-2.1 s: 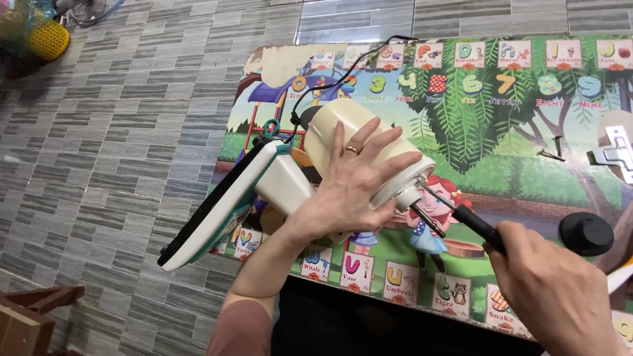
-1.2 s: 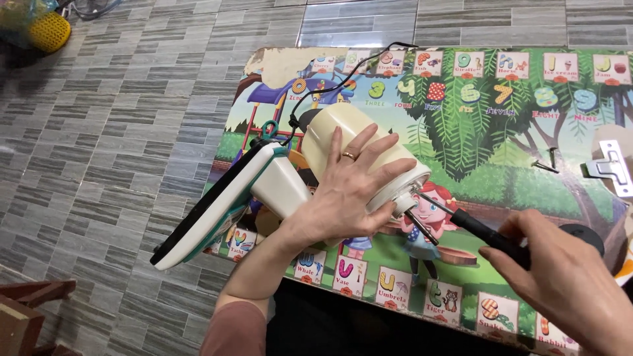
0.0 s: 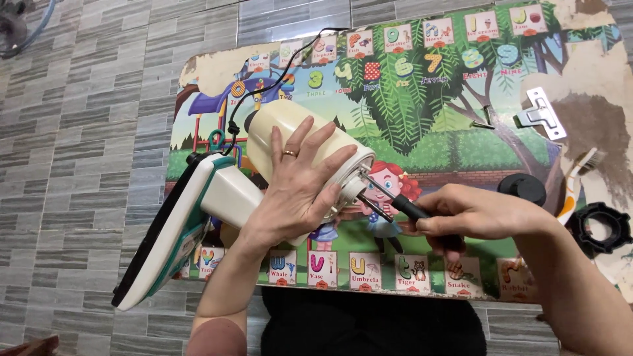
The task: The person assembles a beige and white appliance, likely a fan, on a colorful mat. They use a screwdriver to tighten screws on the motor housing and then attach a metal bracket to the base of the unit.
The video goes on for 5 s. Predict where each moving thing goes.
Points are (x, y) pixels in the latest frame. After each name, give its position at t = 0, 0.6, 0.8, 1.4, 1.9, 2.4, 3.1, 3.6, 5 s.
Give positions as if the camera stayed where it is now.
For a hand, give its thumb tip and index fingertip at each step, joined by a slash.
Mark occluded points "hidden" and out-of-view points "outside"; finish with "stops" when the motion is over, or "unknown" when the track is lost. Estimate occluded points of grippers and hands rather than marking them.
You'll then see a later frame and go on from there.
black-handled screwdriver: (408, 208) (406, 199) (401, 201) (409, 190) (411, 193) (400, 203) (401, 199) (404, 197) (398, 197)
left hand: (339, 186)/(354, 148) (335, 186)/(352, 146) (336, 187)/(351, 146) (338, 189)/(351, 144) (339, 188)/(349, 143) (338, 188)/(348, 144) (336, 187)/(345, 144) (405, 285)/(411, 282) (393, 207)/(402, 175)
right hand: (424, 229)/(427, 242) (416, 209)/(427, 197) (409, 211)/(424, 205) (418, 195)/(429, 213) (429, 201)/(431, 186) (411, 217)/(422, 214) (407, 213)/(414, 228) (408, 207)/(412, 226) (402, 203)/(407, 229)

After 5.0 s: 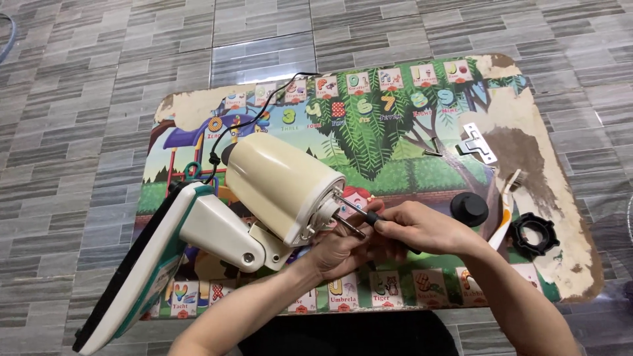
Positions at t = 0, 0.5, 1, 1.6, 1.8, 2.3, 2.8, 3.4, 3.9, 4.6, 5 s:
black-handled screwdriver: (375, 220) (381, 226) (385, 233) (387, 234) (389, 235) (385, 234) (385, 233) (413, 231) (380, 251) (381, 243) (379, 240)
left hand: (369, 231)/(375, 202) (377, 234)/(388, 211) (381, 243)/(387, 219) (381, 239)/(387, 217) (383, 241)/(389, 216) (379, 239)/(387, 219) (383, 243)/(389, 218) (382, 239)/(387, 208) (381, 239)/(393, 221) (371, 244)/(386, 249) (364, 238)/(374, 251)
right hand: (379, 224)/(384, 248) (400, 259)/(402, 222) (400, 252)/(414, 239) (404, 253)/(415, 243) (404, 251)/(418, 240) (401, 254)/(411, 243) (401, 252)/(404, 250) (429, 258)/(436, 236) (404, 274)/(402, 260) (402, 266)/(404, 249) (403, 260)/(402, 241)

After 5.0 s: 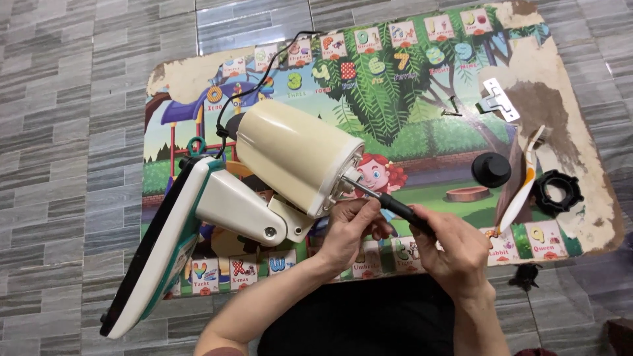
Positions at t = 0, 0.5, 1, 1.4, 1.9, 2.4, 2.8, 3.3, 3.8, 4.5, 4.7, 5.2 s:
beige and white fan body with base: (273, 167) (280, 168) (283, 170) (279, 170) (269, 165) (271, 165) (283, 132) (286, 124) (284, 118) (299, 128) (294, 124) (291, 125)
black-handled screwdriver: (393, 206) (399, 207) (405, 207) (402, 208) (421, 103) (355, 106) (372, 75) (397, 74) (396, 221) (389, 192) stops
left hand: (376, 205)/(386, 218) (346, 166)/(331, 137) (346, 151)/(349, 131) (344, 152)/(348, 130) (267, 255)/(208, 229) (249, 204)/(227, 190) (251, 164)/(230, 155) (260, 157)/(235, 138) (257, 155)/(241, 149) (334, 99)/(291, 47) (336, 91)/(301, 55) (335, 90)/(301, 56)
right hand: (418, 224)/(419, 205) (419, 219)/(424, 200) (415, 232)/(430, 200) (420, 221)/(419, 218) (408, 117)/(394, 140) (347, 120)/(342, 124) (359, 87)/(353, 95) (385, 93)/(385, 102) (413, 235)/(402, 216) (397, 204)/(401, 197) stops

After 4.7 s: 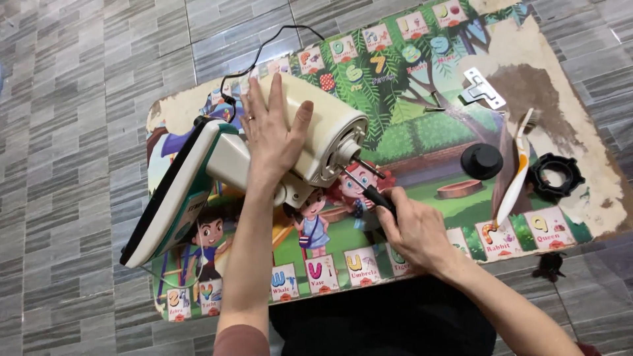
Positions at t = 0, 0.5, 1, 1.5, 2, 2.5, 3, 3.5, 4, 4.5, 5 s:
beige and white fan body with base: (275, 140) (273, 142) (266, 143) (266, 149) (267, 145) (274, 143) (271, 144) (276, 146) (288, 135) (295, 128) (301, 125)
black-handled screwdriver: (375, 196) (373, 197) (368, 199) (362, 202) (359, 205) (358, 208) (353, 210) (343, 218) (387, 194) (381, 188) (377, 186)
left hand: (310, 106)/(277, 75) (310, 104)/(278, 77) (306, 103)/(273, 77) (305, 111)/(275, 83) (306, 115)/(278, 87) (310, 116)/(282, 89) (308, 117)/(282, 90) (307, 123)/(281, 96) (326, 155)/(295, 101) (324, 162)/(301, 102) (321, 162)/(305, 101)
right hand: (384, 206)/(390, 199) (382, 207)/(388, 197) (373, 216)/(377, 200) (366, 214)/(368, 195) (364, 220)/(369, 208) (354, 223)/(365, 210) (351, 219)/(353, 216) (351, 224)/(343, 233) (394, 208)/(399, 191) (388, 201)/(392, 186) (383, 199)/(389, 185)

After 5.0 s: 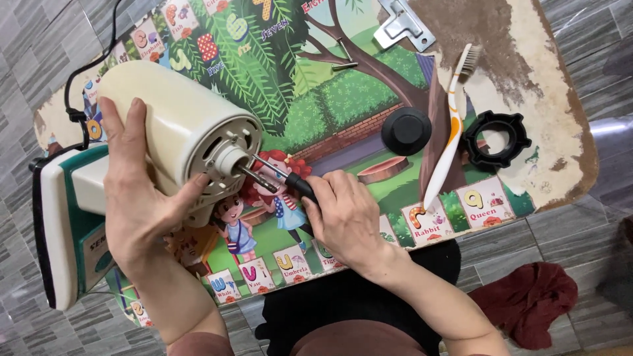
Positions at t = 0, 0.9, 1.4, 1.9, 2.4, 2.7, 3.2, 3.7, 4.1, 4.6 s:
beige and white fan body with base: (148, 148) (149, 149) (152, 146) (149, 144) (151, 145) (152, 144) (151, 155) (148, 170) (143, 176) (138, 177)
black-handled screwdriver: (296, 183) (291, 184) (290, 184) (286, 182) (289, 181) (290, 181) (297, 180) (301, 186) (311, 185) (329, 142)
left hand: (207, 181)/(140, 103) (207, 182)/(141, 104) (205, 180)/(138, 104) (202, 181)/(131, 105) (204, 180)/(134, 106) (206, 181)/(139, 105) (130, 127)/(101, 88) (152, 125)/(101, 94) (141, 127)/(94, 94) (133, 124)/(83, 89)
right hand: (308, 197)/(310, 179) (304, 196)/(305, 177) (305, 196)/(305, 176) (302, 195)/(304, 174) (304, 193)/(304, 173) (304, 191)/(304, 169) (309, 193)/(308, 172) (303, 211)/(294, 204) (312, 218)/(311, 204) (328, 171)/(328, 150)

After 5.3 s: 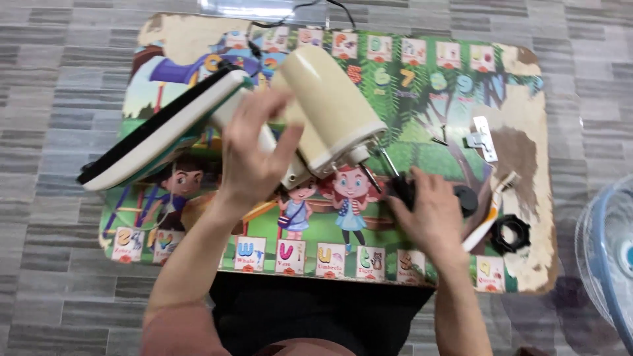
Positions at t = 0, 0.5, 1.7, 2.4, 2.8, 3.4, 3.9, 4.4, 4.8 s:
beige and white fan body with base: (285, 121) (287, 114) (293, 111) (296, 110) (295, 111) (297, 112) (297, 110) (290, 114) (271, 118)
black-handled screwdriver: (399, 185) (412, 185) stops
left hand: (306, 124)/(295, 94) (239, 115)/(247, 115) (246, 132)/(254, 116) (252, 133)/(256, 117) (251, 134)/(260, 119) (242, 130)/(265, 123) (240, 130)/(262, 123) (227, 113)/(242, 111) (247, 112)/(251, 104)
right hand: (392, 202)/(413, 171) (373, 94)/(373, 86) (537, 209)/(549, 194) (547, 235)/(568, 217) (519, 255)/(563, 225) (506, 252)/(544, 226) (505, 241)/(556, 217) (364, 83)/(362, 85) (331, 120)/(340, 81)

